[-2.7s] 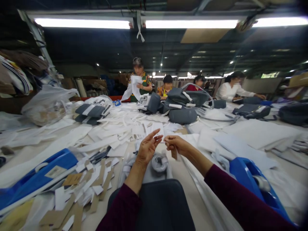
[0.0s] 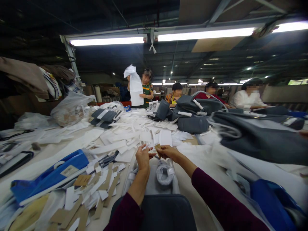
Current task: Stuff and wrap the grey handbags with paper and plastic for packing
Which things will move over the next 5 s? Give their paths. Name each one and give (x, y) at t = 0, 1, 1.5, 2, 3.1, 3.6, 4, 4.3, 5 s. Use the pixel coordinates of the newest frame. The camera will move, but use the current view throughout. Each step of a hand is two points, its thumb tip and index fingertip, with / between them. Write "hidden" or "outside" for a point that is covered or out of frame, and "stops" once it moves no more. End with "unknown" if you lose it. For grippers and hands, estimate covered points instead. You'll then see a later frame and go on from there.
grey handbag with wrapped straps: (154, 207) (154, 207) (154, 207) (154, 207) (147, 200) (150, 210) (153, 218) stops
grey handbag with white padding: (257, 136) (257, 136) (257, 136) (257, 136) (187, 130) (146, 133) (123, 135) (99, 137) (99, 137)
brown hang tag: (158, 150) (158, 151) (170, 151) (174, 155) hidden hidden hidden hidden hidden
left hand: (149, 147)/(146, 144) (155, 147)/(155, 149) (160, 156)/(164, 155) (159, 159)/(162, 159) (159, 161)/(161, 161) unknown
right hand: (157, 150)/(158, 154) (157, 156)/(155, 152) (169, 150)/(168, 150) (174, 153)/(173, 155) (180, 130)/(179, 131) unknown

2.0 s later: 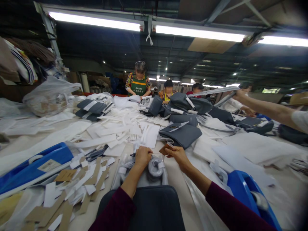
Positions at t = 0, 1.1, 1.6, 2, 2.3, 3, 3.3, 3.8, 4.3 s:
grey handbag with wrapped straps: (143, 200) (135, 193) (139, 202) (142, 208) (142, 208) (142, 208) (142, 208) (137, 210) (144, 209)
grey handbag with white padding: (182, 134) (180, 127) (141, 128) (115, 129) (86, 130) stops
right hand: (166, 148)/(164, 149) (172, 126)/(171, 127) unknown

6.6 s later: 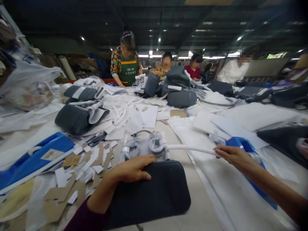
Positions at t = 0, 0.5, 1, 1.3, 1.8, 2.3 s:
grey handbag with wrapped straps: (147, 183) (147, 184) (148, 181) (149, 173) (149, 174) (146, 186)
white foam tube: (192, 148) (192, 159) (193, 171) hidden hidden hidden
left hand: (149, 179)/(158, 168) (149, 181)/(158, 171) (150, 185)/(158, 170) (152, 186)/(153, 172) (152, 185)/(152, 173) (149, 180)/(148, 174)

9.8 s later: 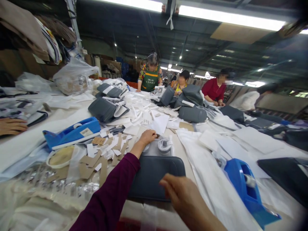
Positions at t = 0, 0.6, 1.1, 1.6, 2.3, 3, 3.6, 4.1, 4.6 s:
translucent wrapping paper strip: (150, 215) hidden hidden hidden hidden (155, 135) (153, 136) stops
left hand: (156, 137)/(155, 139) (154, 138)/(155, 139) (153, 139)/(154, 140) (152, 136)/(154, 138) (152, 135)/(153, 136) (151, 135)/(152, 136) (150, 134)/(154, 136) (150, 132)/(153, 134) (153, 138)/(155, 138)
right hand: (161, 184)/(164, 195) (164, 142)/(158, 139) (164, 142)/(158, 139) (165, 142)/(159, 139) (163, 139)/(159, 138) (157, 138)/(157, 137) (158, 138)/(156, 138) (153, 139)/(153, 139) (156, 142)/(156, 143)

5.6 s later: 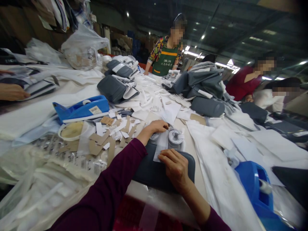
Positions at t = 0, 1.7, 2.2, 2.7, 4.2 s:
translucent wrapping paper strip: (162, 145) hidden hidden (166, 154) (161, 148)

